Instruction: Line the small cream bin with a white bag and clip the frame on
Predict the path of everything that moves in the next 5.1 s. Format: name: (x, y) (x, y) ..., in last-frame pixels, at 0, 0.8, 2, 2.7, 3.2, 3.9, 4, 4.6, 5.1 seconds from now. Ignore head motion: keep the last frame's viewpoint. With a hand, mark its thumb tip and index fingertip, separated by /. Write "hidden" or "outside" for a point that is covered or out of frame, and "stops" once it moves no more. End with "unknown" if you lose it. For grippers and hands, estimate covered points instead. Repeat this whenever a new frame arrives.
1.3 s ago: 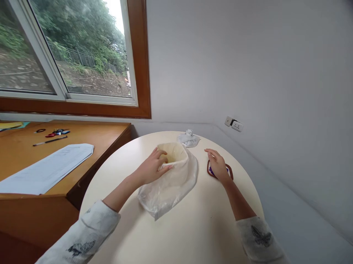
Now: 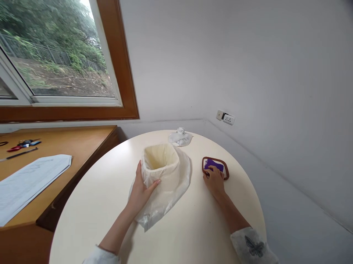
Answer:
large white plastic bag: (164, 186) (164, 186) (164, 186) (162, 183) (141, 187) stops
brown bin frame: (216, 168) (215, 168) (215, 168) (215, 167) (209, 156) (180, 176) (177, 175) (171, 189) (155, 164)
right hand: (207, 174)/(204, 171) (207, 174)/(204, 173) (207, 173)/(205, 172) (207, 172)/(206, 172) (200, 174)/(198, 172) (179, 194)/(175, 193) (185, 190)/(181, 189) (193, 177)/(189, 172) (178, 157)/(173, 144)

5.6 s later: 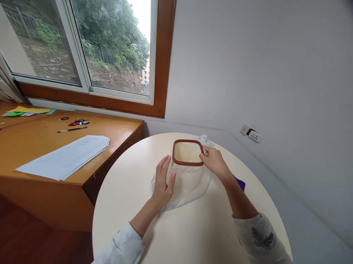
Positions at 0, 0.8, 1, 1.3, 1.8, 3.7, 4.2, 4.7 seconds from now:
small cream bin: (187, 164) (187, 164) (187, 164) (187, 164) (187, 164) (187, 164) (203, 163) (231, 162)
large white plastic bag: (184, 181) (184, 181) (184, 181) (184, 181) (184, 181) (184, 181) (218, 182) (239, 176)
brown bin frame: (188, 153) (188, 153) (188, 153) (188, 153) (188, 154) (188, 153) (206, 154) (234, 152)
purple cloth: (240, 184) (240, 184) (240, 184) (240, 184) (240, 184) (233, 179) (250, 199) (255, 210)
left hand: (173, 173)/(171, 157) (179, 176)/(176, 157) (180, 176)/(176, 158) unknown
right hand: (204, 155)/(198, 151) (203, 156)/(200, 158) (204, 156)/(201, 158) (204, 155)/(200, 156) (203, 157)/(200, 158) (231, 179)/(232, 172) (242, 205)/(242, 196) (261, 214)/(254, 210)

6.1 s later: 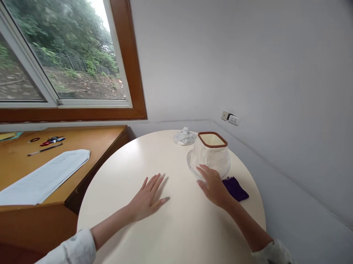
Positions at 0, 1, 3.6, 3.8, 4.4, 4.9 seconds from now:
small cream bin: (211, 150) (211, 150) (169, 166) stops
large white plastic bag: (209, 158) (209, 158) (173, 186) (173, 186) (172, 185) (168, 165)
brown bin frame: (212, 139) (212, 139) (211, 155) (212, 157) (208, 163) (208, 163)
left hand: (164, 200)/(165, 177) (158, 208)/(161, 187) (168, 182)/(152, 158) (163, 182)/(149, 159) (150, 180)/(146, 183) (133, 154)/(131, 156)
right hand: (201, 181)/(198, 170) (175, 195)/(172, 181) (206, 161)/(207, 164) (208, 164)/(208, 166) (189, 168)/(193, 172) (200, 148)/(197, 146)

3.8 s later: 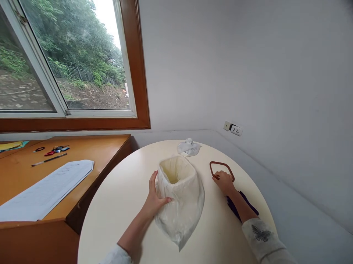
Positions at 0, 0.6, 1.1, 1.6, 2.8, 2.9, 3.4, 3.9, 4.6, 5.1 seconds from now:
small cream bin: (178, 180) (177, 179) (177, 179) (177, 179) (177, 179) (179, 183) (177, 183) (176, 181) (177, 175) (176, 172)
large white plastic bag: (181, 202) (179, 200) (175, 180) (179, 166) (153, 139) (133, 115) (140, 166) (140, 181) (133, 180) (125, 184)
left hand: (171, 198)/(156, 172) (157, 194)/(152, 197) (142, 168)/(139, 169) (136, 148)/(137, 147) (132, 108)/(130, 107) (100, 85)/(92, 85) (125, 187)/(131, 181) (126, 198)/(134, 175) (145, 188)/(144, 179) (155, 176)/(156, 173)
right hand: (214, 177)/(215, 180) (196, 182)/(200, 186) (208, 162)/(204, 159) (216, 153)/(212, 146) (188, 156)/(184, 157) (187, 174)/(183, 171) (187, 187)/(183, 184) (185, 186)/(182, 184) (180, 180)/(177, 177) (178, 177)/(175, 173)

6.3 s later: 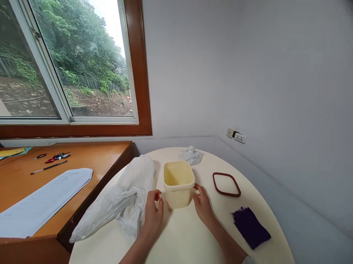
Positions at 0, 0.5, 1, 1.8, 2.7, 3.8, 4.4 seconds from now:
crumpled white plastic bag: (191, 155) (188, 154) (186, 156) (203, 176) (189, 223) (186, 213) (190, 214)
left hand: (161, 198)/(162, 195) (169, 207)/(169, 212) unknown
right hand: (196, 194)/(193, 184) (195, 153)/(194, 148) (191, 149)/(192, 148) (212, 163)/(212, 161) (193, 219)/(194, 213) (200, 222)/(198, 217) (211, 204)/(204, 194)

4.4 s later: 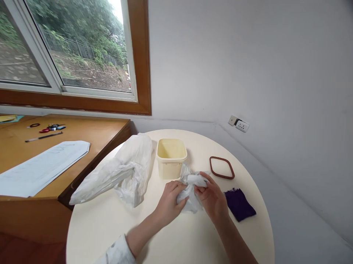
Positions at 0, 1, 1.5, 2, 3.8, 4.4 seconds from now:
crumpled white plastic bag: (189, 189) (197, 189) (193, 194) (188, 197) (190, 195) (187, 174)
left hand: (187, 198)/(190, 189) (177, 190)/(185, 190) (196, 183)/(193, 178) (181, 173)/(184, 173) (162, 180)/(164, 172) (152, 152)/(155, 156)
right hand: (208, 182)/(201, 173) (232, 173)/(232, 169) (200, 167)/(195, 156) (217, 173)/(214, 176) (214, 153)/(211, 155) (222, 147)/(216, 141)

